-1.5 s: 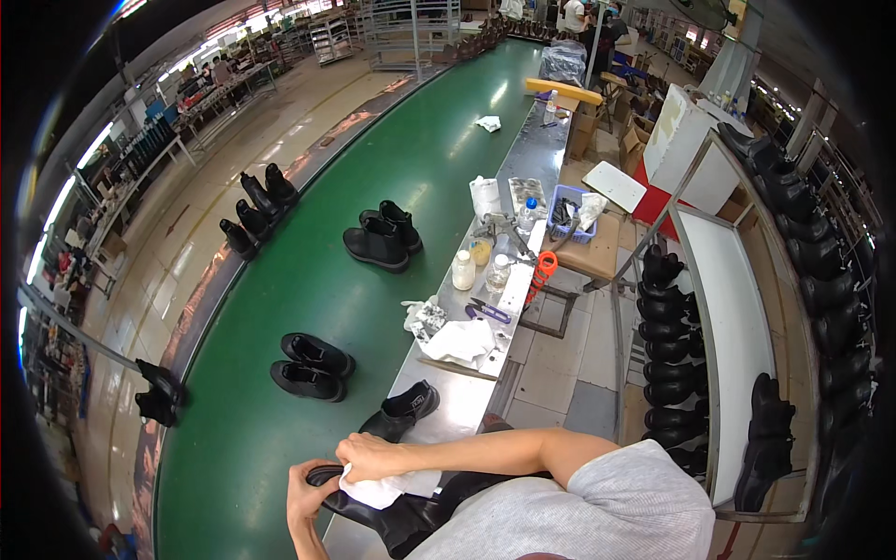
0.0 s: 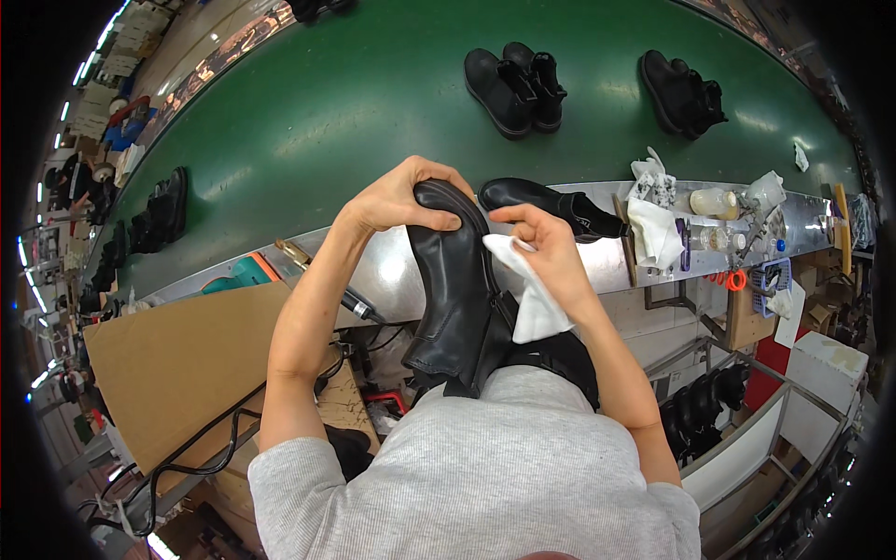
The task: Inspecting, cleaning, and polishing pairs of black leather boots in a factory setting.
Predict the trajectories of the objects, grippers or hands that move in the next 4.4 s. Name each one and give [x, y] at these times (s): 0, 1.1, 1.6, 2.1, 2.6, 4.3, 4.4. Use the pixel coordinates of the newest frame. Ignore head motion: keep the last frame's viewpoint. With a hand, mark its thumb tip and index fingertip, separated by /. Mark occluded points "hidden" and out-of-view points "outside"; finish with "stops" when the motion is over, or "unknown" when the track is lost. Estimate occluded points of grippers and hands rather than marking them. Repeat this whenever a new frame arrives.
white wiping cloth: [532, 297] [511, 268] [512, 268] [503, 274] [506, 295] [515, 270] [515, 270]
left hand: [453, 228]/[468, 206] [464, 228]/[492, 177] [467, 228]/[489, 179] stops
right hand: [500, 243]/[492, 220] [482, 227]/[491, 212] [480, 231]/[487, 214] [480, 233]/[488, 216] [488, 250]/[486, 218] [496, 229]/[491, 204] [494, 231]/[490, 206]

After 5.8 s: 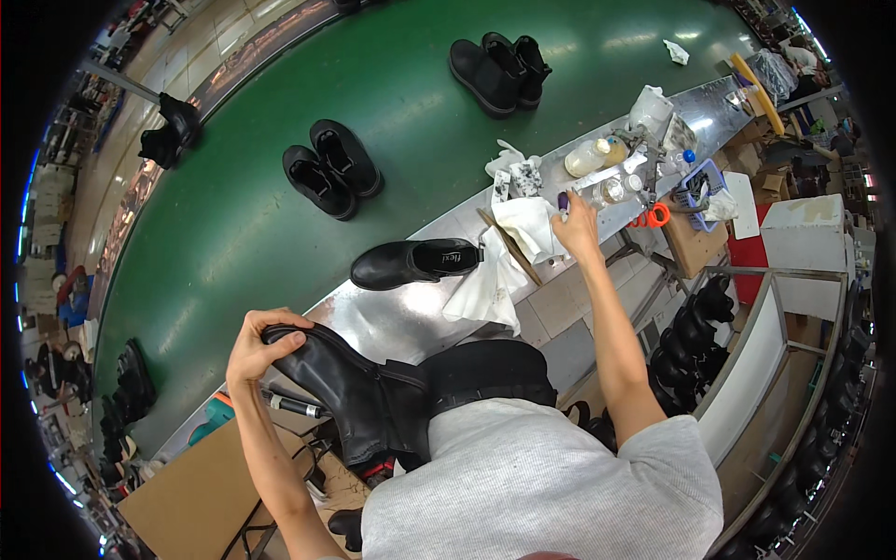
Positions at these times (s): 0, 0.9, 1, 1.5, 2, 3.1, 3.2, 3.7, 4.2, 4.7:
black leather ankle boot: [353, 392] [371, 385] [365, 382] [366, 387] [362, 383] [362, 378] [363, 381] [367, 376] stops
touch-up pen with stained white pad: [522, 179] [505, 175] [438, 205] [342, 333] [329, 330] [357, 337] [356, 324] [303, 274] [317, 297] [415, 209]
left hand: [301, 339]/[304, 325] [323, 362]/[316, 301] [325, 363]/[309, 280] [314, 356]/[304, 295] [315, 354]/[309, 288] [314, 352]/[309, 282] [313, 350]/[306, 279] [324, 349]/[265, 249] [324, 349]/[311, 277] [321, 359]/[319, 311]
right hand: [561, 211]/[563, 200] [512, 210]/[515, 204] [456, 227]/[451, 226] [376, 347]/[348, 325] [357, 345]/[329, 327] [382, 346]/[364, 328] [378, 333]/[362, 314] [338, 350]/[295, 317] [339, 355]/[321, 328] [382, 309]/[400, 280]

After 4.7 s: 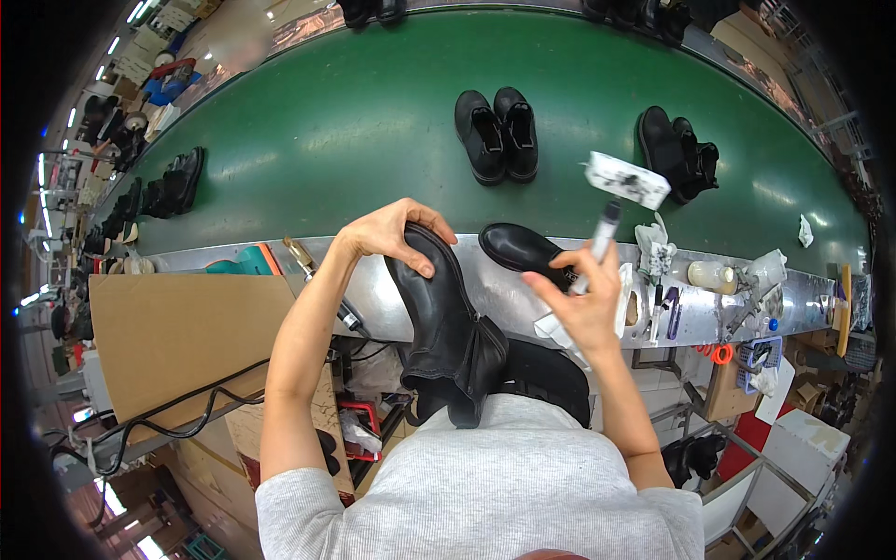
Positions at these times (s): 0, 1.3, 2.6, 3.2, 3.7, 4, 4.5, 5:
black leather ankle boot: [445, 319] hidden [443, 269] [411, 277] [411, 291] [282, 511] [253, 453] [252, 443]
black leather ankle boot: [526, 252] [526, 252] [526, 252] [538, 248] [472, 260] [355, 476] [268, 459] hidden
left hand: [425, 281]/[450, 239] [387, 205]/[373, 191] [355, 287]/[347, 275] [468, 275]/[453, 286] [465, 296]/[462, 287] [333, 505]/[324, 501] [221, 432]/[215, 428] [323, 433]/[303, 423]
right hand: [530, 280]/[563, 269] [759, 347]/[767, 348] unknown

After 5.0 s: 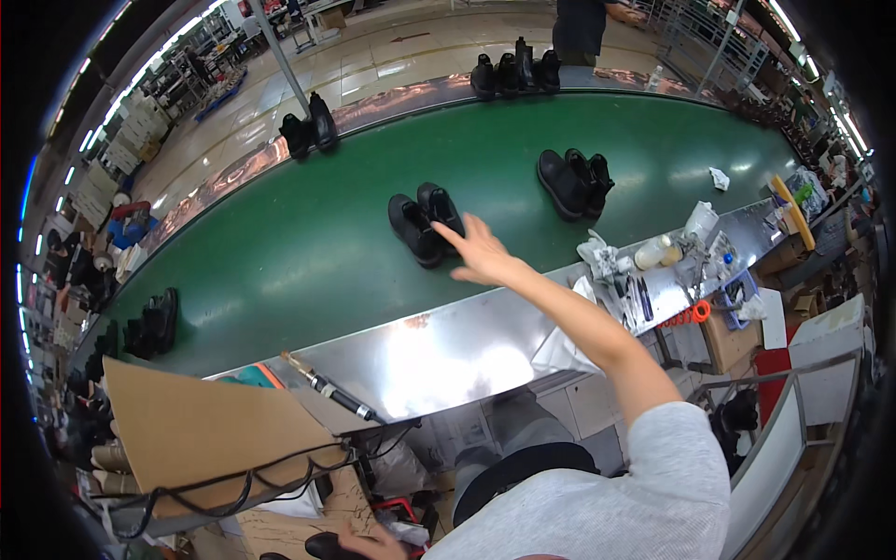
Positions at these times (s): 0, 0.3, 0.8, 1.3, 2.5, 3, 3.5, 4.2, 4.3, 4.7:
black leather ankle boot: [414, 230] [416, 234] [452, 350] [472, 323] [417, 321] [435, 305] [414, 260] [446, 294] [447, 296] [448, 302]
black leather ankle boot: [442, 216] [443, 213] [485, 317] [493, 289] [503, 289] [491, 276] [452, 240] [511, 310] stops
left hand: [368, 532]/[345, 527] [412, 433]/[388, 423] [413, 335]/[430, 344] [402, 304]/[425, 307] [440, 319]/[440, 301] [423, 312]/[406, 287] [391, 269]/[410, 284] [440, 300]/[391, 273] stops
right hand: [457, 280]/[440, 233] [436, 257]/[439, 249] [525, 304]/[517, 318] [507, 301]/[491, 314] [515, 267]/[490, 273] [498, 254]/[501, 249] [478, 237]/[465, 257] [515, 287]/[496, 301] [517, 296]/[503, 311] [522, 299]/[522, 303]

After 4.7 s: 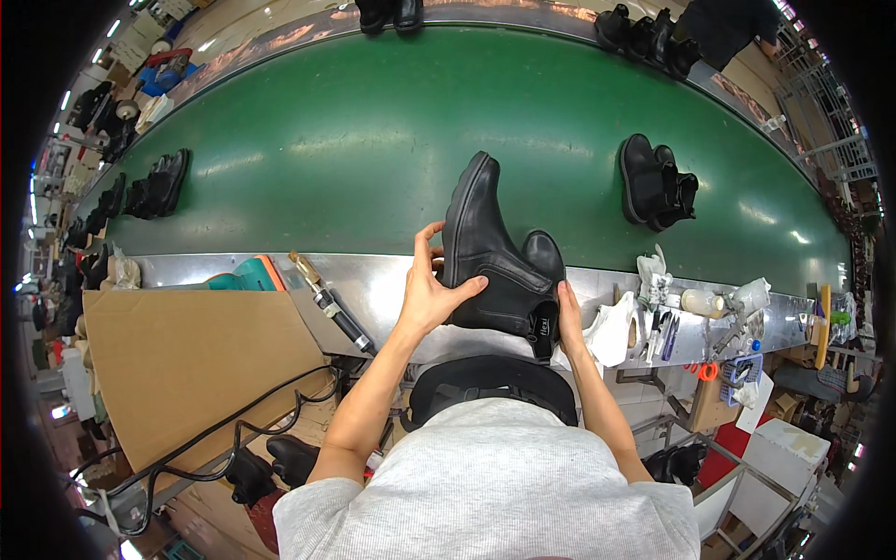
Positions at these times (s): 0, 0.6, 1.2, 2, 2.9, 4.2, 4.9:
black leather ankle boot: [490, 259] [484, 260] [479, 246] [471, 252] [440, 274] [383, 298] [383, 298]
black leather ankle boot: [545, 262] [545, 262] [545, 262] [545, 262] [545, 262] [422, 289] [450, 286]
black leather ankle boot: [641, 179] [641, 179] [641, 179] [641, 179] [641, 179] [565, 253] [572, 290]
black leather ankle boot: [676, 186] [676, 186] [676, 186] [676, 186] [676, 186] [608, 241] [583, 253]
left hand: [486, 283]/[443, 226] [480, 279]/[435, 228] [479, 278]/[433, 222] [474, 266]/[418, 221] [411, 286]/[425, 273] [451, 276]/[453, 281] [475, 260]/[509, 281]
right hand: [564, 284]/[561, 281] [570, 292]/[563, 296] [582, 290]/[581, 286] [609, 329]/[611, 327] [585, 292]/[601, 282] [551, 323]/[556, 310] [587, 277]/[560, 282]

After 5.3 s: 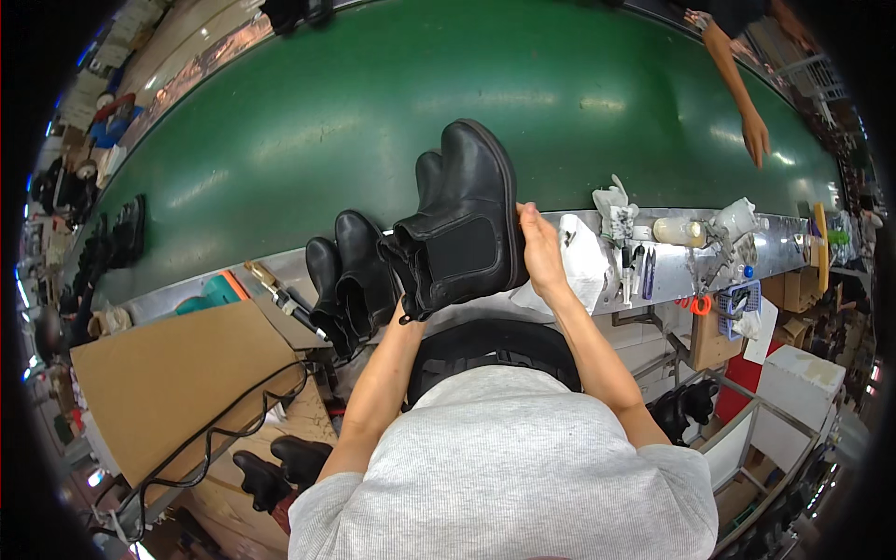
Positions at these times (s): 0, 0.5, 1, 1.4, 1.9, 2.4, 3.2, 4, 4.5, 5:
black leather ankle boot: [431, 189] [421, 248] [443, 232] [431, 198] [421, 166] [432, 220] [430, 281] [440, 270] [421, 303] [417, 307]
black leather ankle boot: [462, 224] [529, 229] [524, 212] [506, 191] [476, 154] [497, 204] [531, 267] [530, 261] [534, 268] [525, 269]
left hand: [427, 224]/[461, 221] [421, 245]/[441, 226] [433, 256]/[401, 202] [401, 199]/[419, 201] [395, 182]/[415, 201] [393, 203]/[439, 210] [438, 228]/[430, 227] [412, 233]/[423, 220] [411, 218]/[407, 192] [417, 220]/[399, 199]
right hand: [529, 205]/[510, 203] [504, 241]/[506, 227] [547, 204]/[549, 188] [536, 190]/[509, 186] [515, 168]/[502, 187] [518, 197]/[498, 195] [496, 232]/[521, 239] [527, 224]/[496, 228] [520, 255]/[482, 263] [514, 250]/[470, 263]

